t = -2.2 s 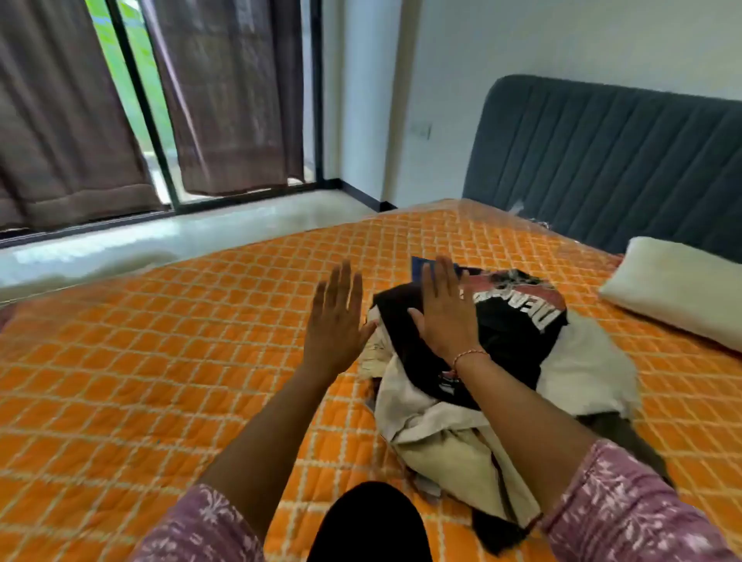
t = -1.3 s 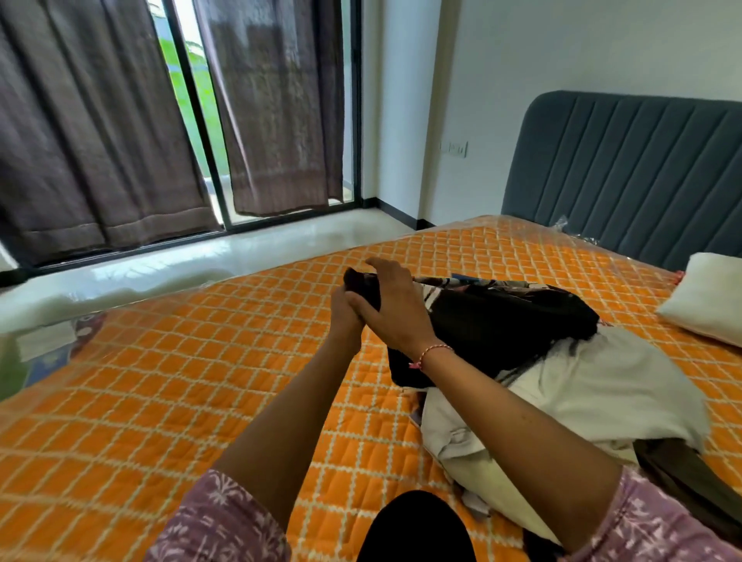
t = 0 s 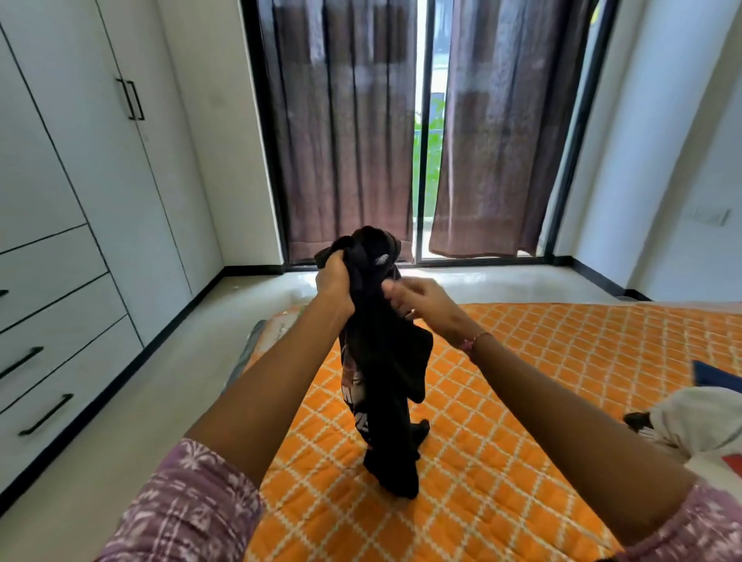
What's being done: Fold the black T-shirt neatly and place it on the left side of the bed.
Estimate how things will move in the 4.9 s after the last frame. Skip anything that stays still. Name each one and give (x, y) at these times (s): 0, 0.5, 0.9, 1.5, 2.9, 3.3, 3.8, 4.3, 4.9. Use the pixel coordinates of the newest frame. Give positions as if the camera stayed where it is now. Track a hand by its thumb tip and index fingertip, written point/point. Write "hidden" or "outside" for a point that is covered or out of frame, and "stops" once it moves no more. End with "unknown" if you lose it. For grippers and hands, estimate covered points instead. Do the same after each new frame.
black printed T-shirt: (383, 359) (385, 383) (392, 339) (377, 350) (358, 367) (372, 302) (359, 285) (367, 351) (343, 204)
left hand: (351, 252)/(355, 263) (368, 283)/(363, 283) (396, 247)/(400, 247) (324, 272)/(328, 273) (296, 275)/(281, 272) (295, 200)/(298, 187) (282, 221)/(271, 193) (310, 307)/(317, 304) (302, 153)/(305, 145)
right hand: (377, 285)/(385, 304) (380, 273)/(377, 277) (384, 247)/(381, 251) (457, 235)/(445, 242) (464, 265)/(458, 261) (472, 194)/(451, 191) (487, 187)/(484, 163) (403, 282)/(418, 286) (431, 146)/(427, 121)

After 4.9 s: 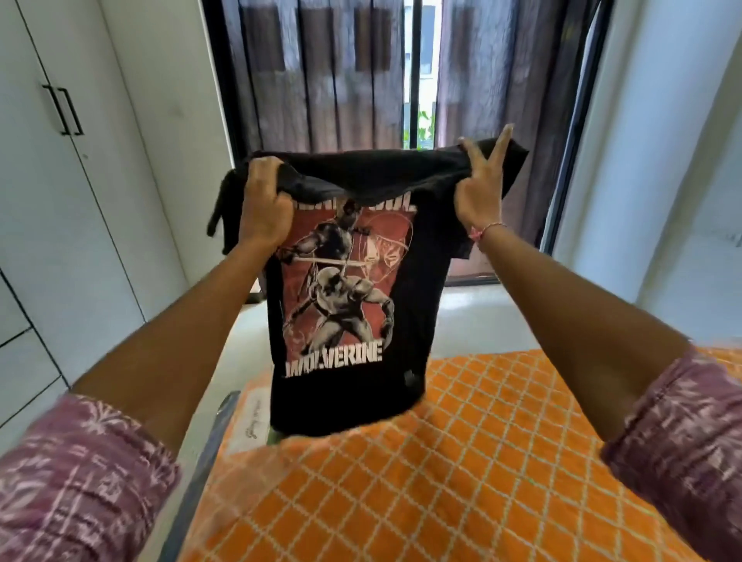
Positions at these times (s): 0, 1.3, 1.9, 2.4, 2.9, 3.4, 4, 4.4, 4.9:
black printed T-shirt: (348, 284) (374, 553) outside outside outside outside outside outside outside
left hand: (279, 199)/(283, 183) outside outside outside outside outside outside outside outside
right hand: (472, 184)/(462, 147) outside outside outside outside outside outside outside outside

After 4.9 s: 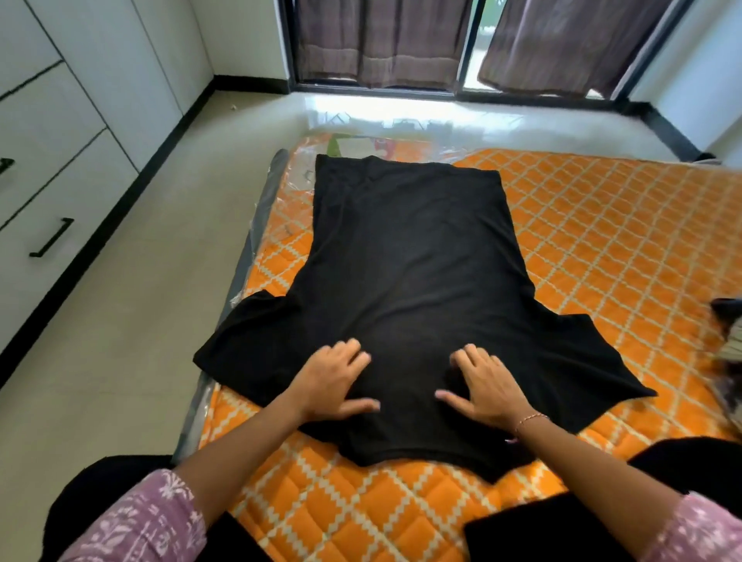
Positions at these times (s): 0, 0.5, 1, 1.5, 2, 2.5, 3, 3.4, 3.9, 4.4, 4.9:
black printed T-shirt: (412, 301) (419, 305) (419, 319) (413, 346) (407, 297) (405, 278) (406, 281) (411, 297) (422, 322) (439, 335) (451, 327)
left hand: (381, 402)/(359, 370) (356, 441)/(365, 428) (342, 473)/(333, 454) (362, 313)/(355, 308) (317, 196)/(302, 199) (324, 177)/(323, 177) (341, 198)/(332, 181) (291, 265)/(276, 252) (256, 358)/(245, 348) (374, 362)/(379, 314) (331, 438)/(348, 392)
right hand: (434, 392)/(453, 376) (488, 488)/(469, 436) (494, 460)/(477, 455) (469, 332)/(465, 332) (487, 220)/(503, 214) (499, 196)/(500, 204) (407, 208)/(418, 190) (350, 231)/(356, 208) (287, 308)/(286, 289) (370, 308)/(333, 326) (406, 346)/(400, 338)

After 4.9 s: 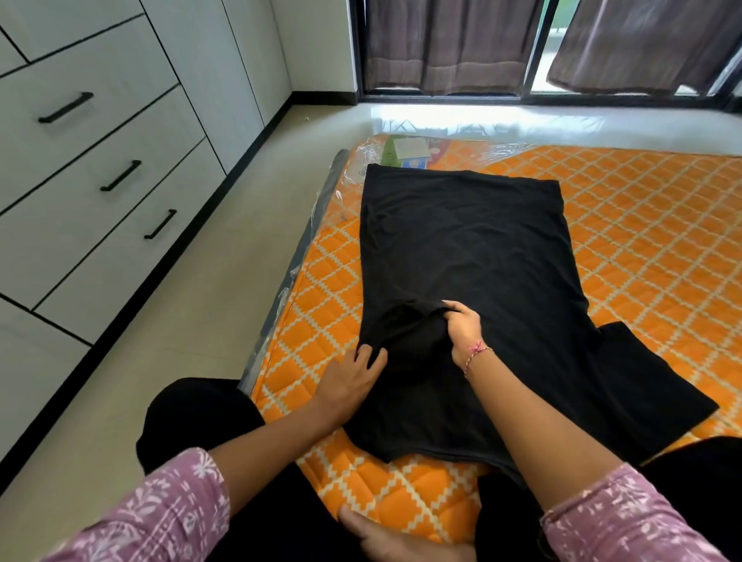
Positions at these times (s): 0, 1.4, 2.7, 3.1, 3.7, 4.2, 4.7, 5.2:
black printed T-shirt: (481, 301) (472, 305) (475, 305) (483, 306) (493, 317) (494, 312) (482, 267) (491, 265)
left hand: (363, 388)/(382, 352) (408, 327)/(413, 316) (419, 332)/(398, 314) (439, 413)/(426, 359) (433, 458)/(430, 418) (394, 277)/(386, 269) (390, 194)/(398, 193) (413, 176)/(407, 182)
right hand: (438, 317)/(432, 309) (440, 357)/(451, 359) (443, 334)/(468, 352) (494, 326)/(490, 335) (523, 345)/(530, 332) (419, 297)/(433, 270) (390, 186)/(393, 192) (465, 174)/(455, 180)

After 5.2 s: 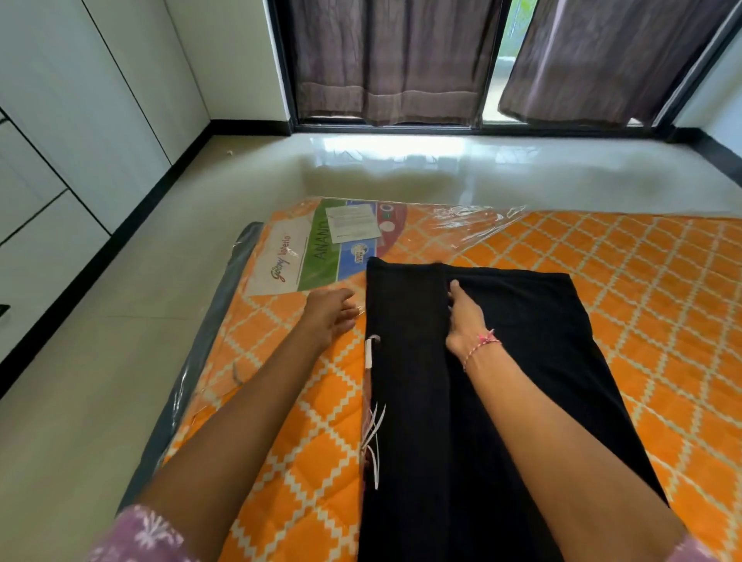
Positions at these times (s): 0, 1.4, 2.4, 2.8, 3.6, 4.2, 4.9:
black printed T-shirt: (499, 446) (486, 434) outside outside outside outside outside
left hand: (357, 288)/(349, 290) (371, 270)/(379, 247) outside outside outside outside outside
right hand: (439, 278)/(424, 285) (447, 292)/(439, 261) outside outside outside outside outside

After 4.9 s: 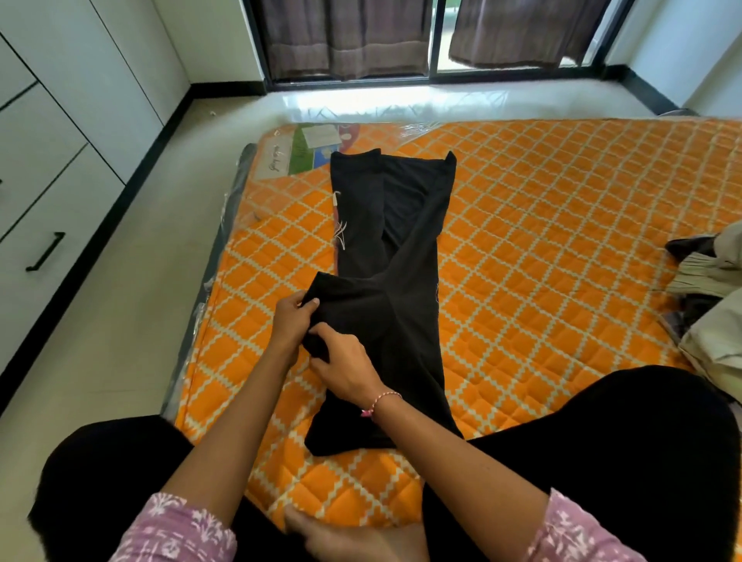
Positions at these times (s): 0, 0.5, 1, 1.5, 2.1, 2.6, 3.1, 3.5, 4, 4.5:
black printed T-shirt: (386, 290) (386, 294) (389, 297) (388, 289) (386, 254) (379, 244) (382, 252) (389, 253) (384, 245) (388, 296)
left hand: (314, 301)/(321, 294) (369, 294)/(369, 291) (360, 317)/(355, 294) (415, 255)/(404, 234) (437, 205)/(435, 203) (389, 176)/(393, 170) (366, 176)/(359, 170) (351, 163)/(330, 162) (344, 150)/(347, 136) (342, 256)/(351, 255)
right hand: (317, 355)/(310, 332) (388, 359)/(398, 344) (389, 408)/(381, 396) (433, 250)/(426, 252) (440, 172)/(442, 180) (378, 135)/(378, 146) (402, 168)/(408, 174) (399, 165)/(405, 168) (413, 143)/(411, 137) (436, 256)/(427, 246)

